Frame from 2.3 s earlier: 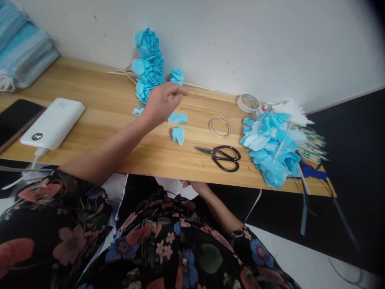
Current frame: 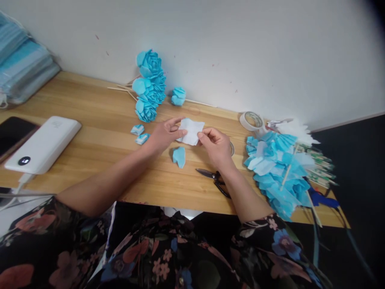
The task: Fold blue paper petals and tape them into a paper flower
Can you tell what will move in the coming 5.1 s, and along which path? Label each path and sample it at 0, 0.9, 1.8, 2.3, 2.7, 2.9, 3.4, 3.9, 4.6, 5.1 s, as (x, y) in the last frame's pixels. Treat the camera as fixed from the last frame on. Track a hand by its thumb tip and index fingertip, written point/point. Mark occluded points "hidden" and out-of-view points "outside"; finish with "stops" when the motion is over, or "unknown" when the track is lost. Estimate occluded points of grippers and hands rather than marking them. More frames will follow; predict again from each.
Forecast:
blue and white paper piece: (191, 132) (187, 134) (190, 133) (190, 134) (188, 137) (192, 135) (197, 137) (192, 142) (187, 126) (188, 127)
left hand: (189, 133)/(188, 122) (191, 133)/(186, 112) (184, 122)/(182, 110) (195, 139)/(185, 104) (189, 133)/(184, 108) (187, 134)/(185, 109) (184, 140)/(191, 117) (185, 120)/(176, 126) (185, 121)/(181, 127) (187, 122)/(181, 128)
right hand: (197, 133)/(198, 139) (192, 137)/(194, 143) (195, 136)/(194, 133) (192, 138)/(192, 127) (196, 138)/(195, 119) (200, 134)/(202, 114) (205, 130)/(208, 111) (200, 134)/(199, 118) (212, 131)/(205, 120) (197, 138)/(196, 133)

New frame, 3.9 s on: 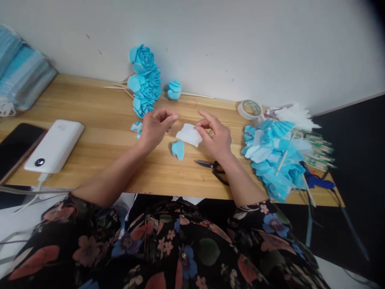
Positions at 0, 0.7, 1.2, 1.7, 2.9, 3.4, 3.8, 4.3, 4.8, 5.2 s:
blue and white paper piece: (189, 135) (183, 120) (185, 121) (187, 122) (185, 122) (187, 125) (190, 125) (191, 118) (191, 131) (187, 123)
right hand: (197, 127)/(194, 112) (208, 123)/(200, 113) (194, 131)/(193, 126) (196, 129)/(195, 129) (192, 130)/(196, 109) (193, 130)/(191, 116) (194, 128)/(193, 113) (196, 127)/(199, 108) (197, 127)/(195, 111) (199, 129)/(196, 116)

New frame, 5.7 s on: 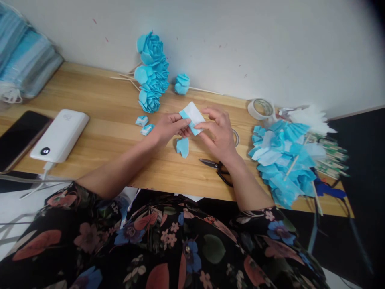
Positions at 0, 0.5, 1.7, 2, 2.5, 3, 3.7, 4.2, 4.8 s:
blue and white paper piece: (193, 117) (192, 115) (197, 125) (205, 118) (200, 124) (197, 132) (199, 126) (199, 132) (199, 131)
left hand: (191, 121)/(188, 128) (197, 126)/(190, 128) (193, 134)/(188, 136) (197, 131)/(197, 121) (196, 132)/(189, 132) (196, 135)/(190, 135) (194, 131)/(189, 131) (196, 135)/(191, 135) (195, 128)/(190, 134)
right hand: (198, 131)/(193, 130) (198, 129)/(196, 129) (194, 133)/(195, 114) (202, 127)/(206, 103) (201, 127)/(199, 113) (201, 126)/(201, 126) (204, 126)/(203, 112) (203, 124)/(203, 126) (207, 123)/(207, 124)

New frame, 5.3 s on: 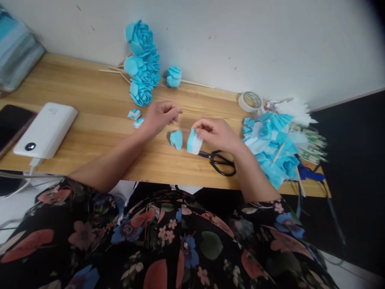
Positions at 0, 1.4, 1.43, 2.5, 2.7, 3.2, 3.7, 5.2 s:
thin white tape roll: (225, 127) (225, 127) (225, 127) (197, 121) (197, 121) (199, 111) (198, 116) (212, 173)
white charging cable: (27, 176) (27, 176) (27, 176) (27, 176) (27, 176) (27, 176) (27, 176) (9, 234)
left hand: (179, 110)/(180, 116) (185, 138)/(182, 144) (185, 138)/(182, 144) (193, 121)/(189, 129) (194, 125)/(188, 129) (186, 108)/(180, 122) (190, 120)/(187, 126) (47, 201)/(52, 200)
right hand: (196, 130)/(192, 130) (197, 128)/(195, 132) (199, 126)/(197, 130) (208, 109)/(206, 115) (205, 111)/(205, 117) (220, 106)/(208, 115) (209, 115)/(203, 111) (237, 168)/(224, 166)

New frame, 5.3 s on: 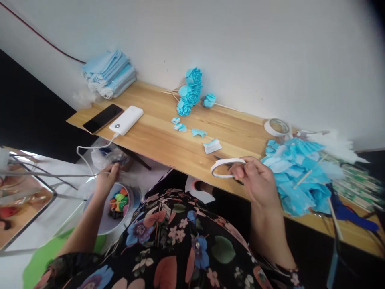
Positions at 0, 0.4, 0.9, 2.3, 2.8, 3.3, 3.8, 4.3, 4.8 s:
thin white tape roll: (228, 168) (228, 165) (238, 174) (228, 168) (235, 172) (242, 167) (250, 167) (253, 152) (235, 121)
white power bank: (127, 120) (127, 120) (128, 120) (148, 126) stops
white charging cable: (92, 163) (101, 116) (127, 100) (148, 89) (135, 105) (166, 125) stops
small folded blue petal: (176, 120) (176, 120) (176, 120) (176, 120) (176, 120) (176, 120) (176, 120) (187, 126) hidden
small folded blue petal: (180, 128) (180, 128) (180, 128) (180, 128) (180, 128) (180, 128) (180, 128) (187, 132) (202, 137)
right hand: (246, 162)/(238, 165) (245, 159)/(237, 164) (253, 168)/(246, 171) (244, 163)/(237, 165) (251, 169)/(244, 171) (260, 163)/(253, 164) (269, 164)/(262, 165) (275, 144)/(265, 149) (256, 109)/(244, 118)

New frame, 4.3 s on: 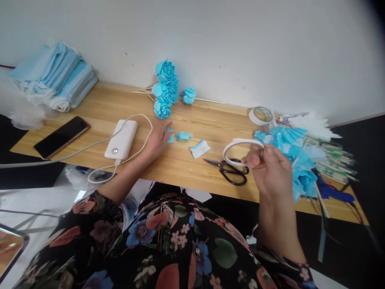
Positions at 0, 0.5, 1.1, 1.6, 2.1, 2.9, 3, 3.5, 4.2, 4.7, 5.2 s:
thin white tape roll: (242, 153) (220, 119) (215, 122) (208, 114) (214, 122) (222, 128) (222, 130) (225, 131) (226, 133) (221, 126) (223, 129)
black scissors: (226, 168) (226, 168) (226, 168) (223, 166) (254, 168) (234, 157) (232, 156) (231, 152) (231, 152) (233, 162) (230, 157)
small folded blue petal: (170, 139) (186, 146) stops
left hand: (170, 130)/(172, 123) (200, 109)/(203, 110) (210, 117)/(208, 123) (206, 111)/(207, 119) (211, 121)/(212, 128) (217, 137)/(221, 141) (219, 137)/(221, 142) (222, 141)/(217, 150) (218, 139)/(213, 146) (216, 127)/(209, 137) (217, 134)/(210, 143)
right hand: (266, 147)/(255, 150) (240, 106)/(229, 115) (241, 115)/(229, 116) (232, 174)/(222, 165) (244, 178)/(231, 159) (227, 159)/(215, 156) (226, 159)/(214, 156) (225, 153)/(211, 155) (224, 153)/(213, 158) (232, 167)/(214, 162) (226, 157)/(212, 160)

